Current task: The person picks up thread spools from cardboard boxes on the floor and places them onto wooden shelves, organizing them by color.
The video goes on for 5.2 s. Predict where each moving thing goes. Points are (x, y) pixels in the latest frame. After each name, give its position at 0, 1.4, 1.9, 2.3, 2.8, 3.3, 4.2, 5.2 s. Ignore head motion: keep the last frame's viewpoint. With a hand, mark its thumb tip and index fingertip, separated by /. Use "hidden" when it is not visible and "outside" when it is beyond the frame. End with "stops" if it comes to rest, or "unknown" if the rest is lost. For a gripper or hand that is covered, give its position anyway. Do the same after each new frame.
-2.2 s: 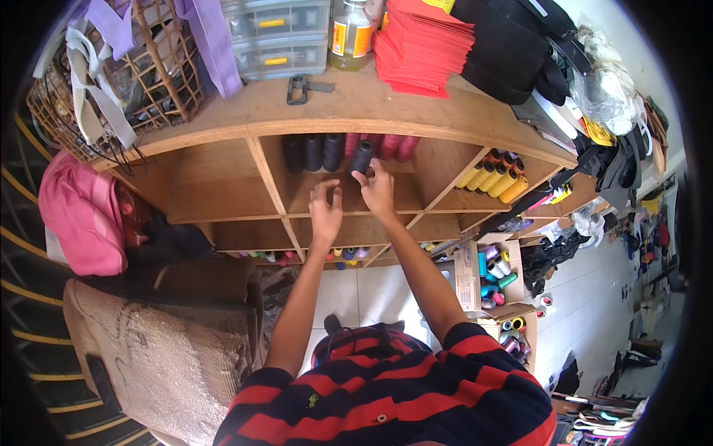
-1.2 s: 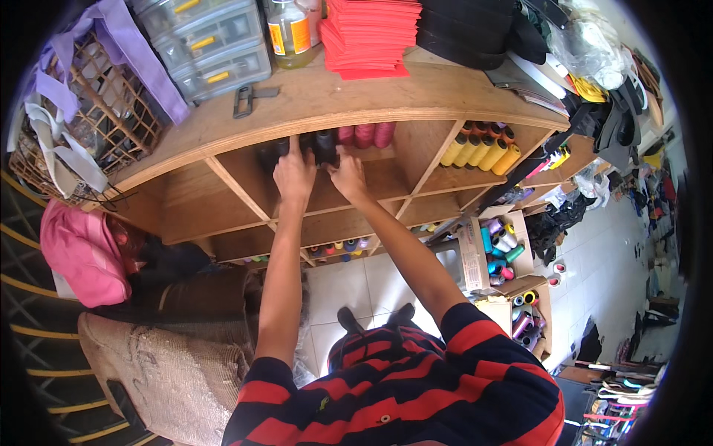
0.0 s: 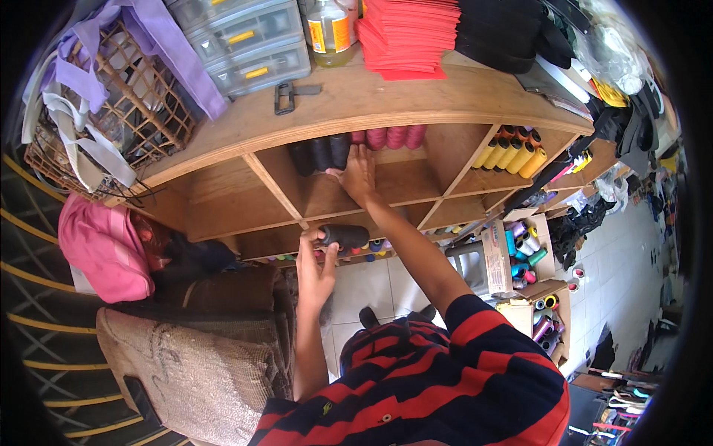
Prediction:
black thread spool: (340, 151) (354, 147) (354, 147) hidden hidden hidden hidden hidden
black thread spool: (343, 236) (335, 150) (335, 150) hidden hidden hidden hidden hidden
maroon thread spool: hidden hidden (554, 329) (556, 328) (564, 327) (558, 320) (555, 305) (555, 305)
left hand: (332, 245)/(322, 237) (342, 192)/(337, 178) (356, 217)/(344, 198) (449, 260)/(448, 248) (529, 299)/(530, 297) (502, 257)/(505, 237) (503, 246)/(508, 237) (502, 245)/(505, 239)
right hand: (327, 171)/(350, 150) (345, 162)/(364, 146) (451, 281)/(455, 271) (529, 332)/(539, 329) (542, 329)/(550, 333) (551, 323)/(557, 331) (516, 271)/(522, 269) (518, 260)/(520, 249)

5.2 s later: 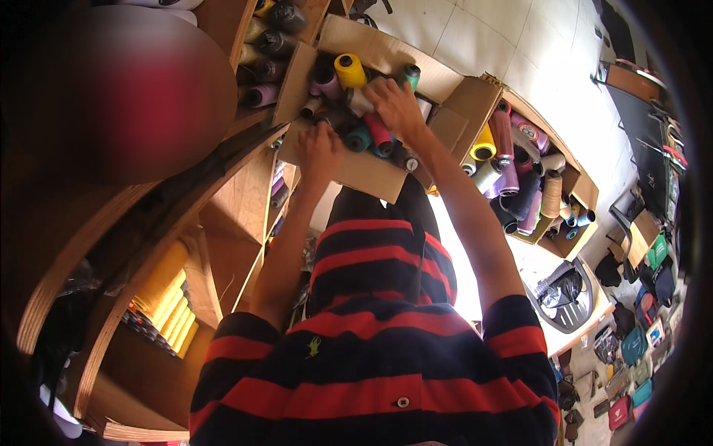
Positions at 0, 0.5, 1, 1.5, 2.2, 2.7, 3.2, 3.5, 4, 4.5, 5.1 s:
yellow thread spool: (350, 71) (350, 71) (342, 71) (327, 103) (328, 80) (343, 73) (345, 81) stops
green thread spool: (409, 78) (409, 78) (409, 78) (404, 90) (332, 119) (332, 119) (332, 119) (332, 119) (332, 119) hidden hidden
beige thread spool: (361, 101) (369, 129) (341, 133) (341, 133) hidden hidden hidden hidden hidden hidden hidden
teal thread spool: hidden hidden hidden (379, 97) (377, 98) (387, 96) (373, 89) (322, 79) (329, 62) (324, 70) (324, 70)
white labelled thread spool: (422, 110) (422, 110) (422, 110) (422, 110) (422, 110) (422, 110) (422, 110) (422, 110) (422, 110) (417, 121) (409, 129)
left hand: (333, 135)/(328, 121) (323, 115)/(316, 116) (346, 74)/(331, 54) (326, 120)/(317, 95) (325, 103)/(327, 78) (360, 108)/(368, 97) (368, 101)/(367, 77) (321, 95)/(309, 72) (337, 96)/(337, 79) (415, 116)/(416, 95) (407, 129)/(409, 103)
right hand: (380, 109)/(367, 92) (374, 148)/(379, 118) (347, 128)/(359, 104) (393, 98)/(413, 90) (388, 103)/(397, 91) (343, 146)/(344, 133) (334, 147)/(354, 128) (354, 146)/(378, 135) (341, 154)/(370, 126) (381, 172)/(389, 151) (364, 174)/(368, 153)

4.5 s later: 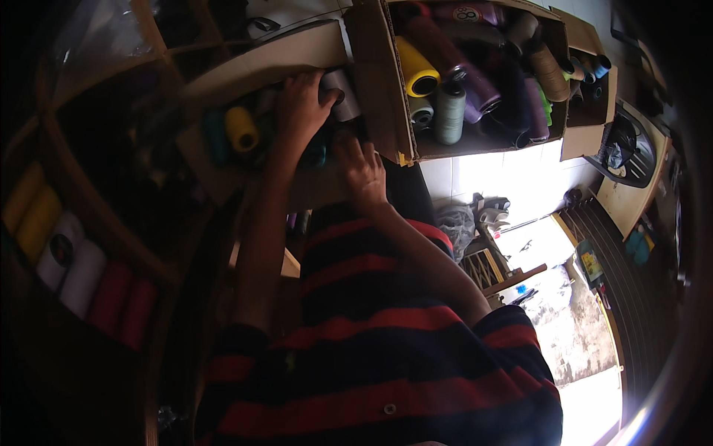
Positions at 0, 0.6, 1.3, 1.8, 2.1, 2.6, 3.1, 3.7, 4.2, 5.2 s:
white labelled thread spool: (342, 95) (341, 108) (264, 113) (280, 101) (283, 100) (283, 93) stops
pale grey-green thread spool: (449, 113) (449, 113) (449, 113) (449, 113) (447, 113) (371, 128) (258, 177) (281, 140) stops
navy thread spool: (513, 103) (513, 103) (513, 103) (513, 103) (513, 103) (513, 103) (512, 94) (567, 93) (577, 93) (577, 102)
left hand: (337, 91)/(322, 69) (342, 108)/(323, 83) (285, 130)/(266, 105) (303, 129)/(292, 102) (309, 117)/(299, 97) (394, 123)/(375, 102) (288, 124)/(244, 129) (458, 76)/(457, 42) (477, 65)/(482, 47) (305, 119)/(267, 120)
right hand: (347, 169)/(338, 145) (331, 185)/(318, 164) (331, 175)/(323, 154) (326, 132)/(329, 118) (429, 121)/(449, 107) (401, 166)/(407, 123) (486, 116)/(511, 77) (569, 108)/(556, 81) (561, 101)/(566, 104) (492, 135)/(488, 110)

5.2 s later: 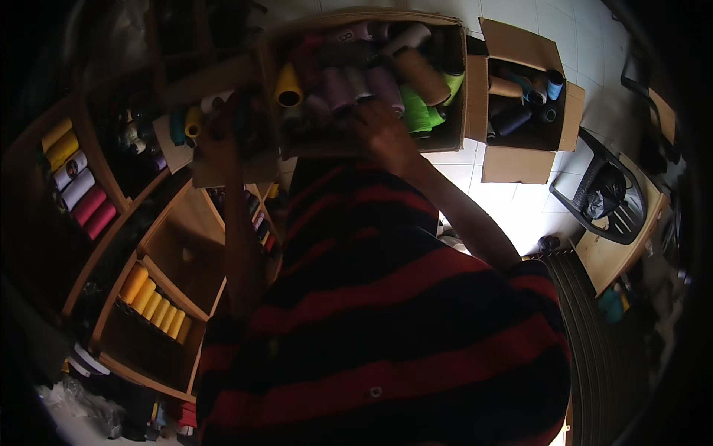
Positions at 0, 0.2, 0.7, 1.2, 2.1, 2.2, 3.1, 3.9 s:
maroon thread spool: (309, 68) (309, 68) (309, 68) (315, 67) hidden hidden (253, 125) (253, 125)
lilac thread cone: hidden hidden (398, 35) (440, 50) (429, 44) stops
purple thread spool: (385, 90) (385, 90) (385, 90) (385, 90) (385, 90) (385, 90) (316, 72) (317, 76)
left hand: (230, 120)/(208, 118) (254, 125)/(241, 113) (263, 131)/(252, 116) (328, 86)/(315, 58) (279, 70)/(262, 54) (281, 78)/(261, 61) (324, 125)/(323, 106) (321, 108)/(317, 104)
right hand: (357, 138)/(348, 115) (338, 103)/(331, 82) (399, 31)/(426, 21) (424, 59)/(442, 35) (324, 112)/(322, 97) (324, 107)/(328, 91) (323, 55)/(334, 32) (396, 133)/(408, 121)

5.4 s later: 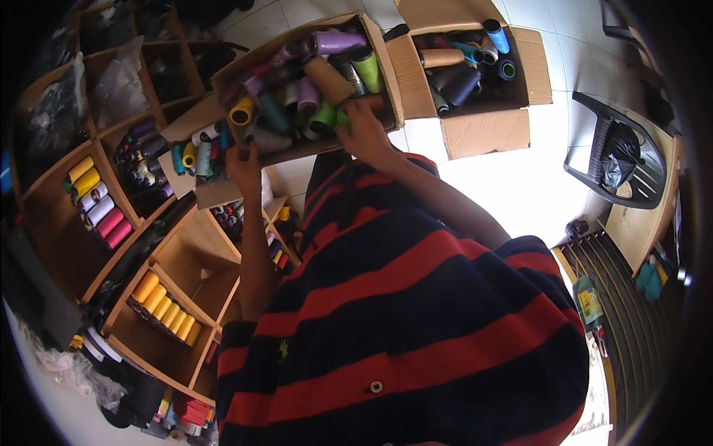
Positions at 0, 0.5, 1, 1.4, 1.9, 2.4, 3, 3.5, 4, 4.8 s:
tan thread spool: (329, 81) (343, 86) (315, 86) (295, 87) (292, 83) (277, 80) (239, 98) (242, 101) (246, 99) (243, 93)
left hand: (257, 144)/(251, 150) (339, 101)/(337, 88) (335, 113)/(336, 93) (305, 111)/(309, 96) (302, 122)/(305, 107) (300, 110)/(301, 96) (276, 126)/(265, 112) (277, 130)/(272, 117) (283, 131)/(279, 116) (297, 104)/(289, 88)
right hand: (339, 130)/(344, 109) (354, 120)/(358, 103) (353, 101)/(354, 72) (355, 105)/(347, 67) (353, 106)/(340, 85) (325, 125)/(322, 110) (294, 131)/(298, 110) (313, 135)/(313, 116) (311, 115)/(315, 95) (356, 41)/(359, 35)

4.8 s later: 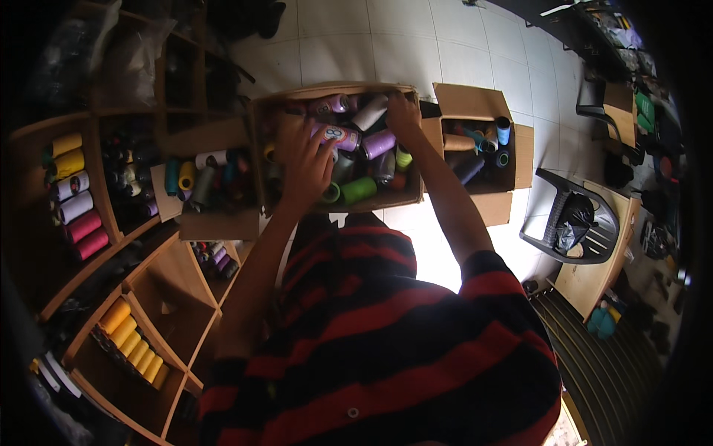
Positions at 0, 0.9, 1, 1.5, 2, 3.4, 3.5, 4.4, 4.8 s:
lilac thread cone: (379, 143) (379, 143) (378, 144) (372, 153) (367, 162) (356, 110) (357, 108) (334, 132) (319, 136)
grey plastic-wrapped thread spool: (384, 167) (405, 146) (406, 157) (407, 188) (387, 193) stops
left hand: (337, 159)/(332, 141) (324, 121)/(320, 104) (321, 122)/(319, 103) (389, 146)/(390, 119) (368, 187)/(366, 154) (355, 146)/(357, 118) (357, 138)/(362, 109) (312, 156)/(319, 128) (300, 165)/(302, 138)
right hand: (389, 110)/(391, 105) (411, 154)/(424, 144) (421, 159)/(425, 152) (421, 185)/(421, 178) (395, 203)/(397, 181) (376, 143)/(387, 127) (379, 151)/(390, 136) (365, 131)/(358, 121) (370, 124)/(366, 114)

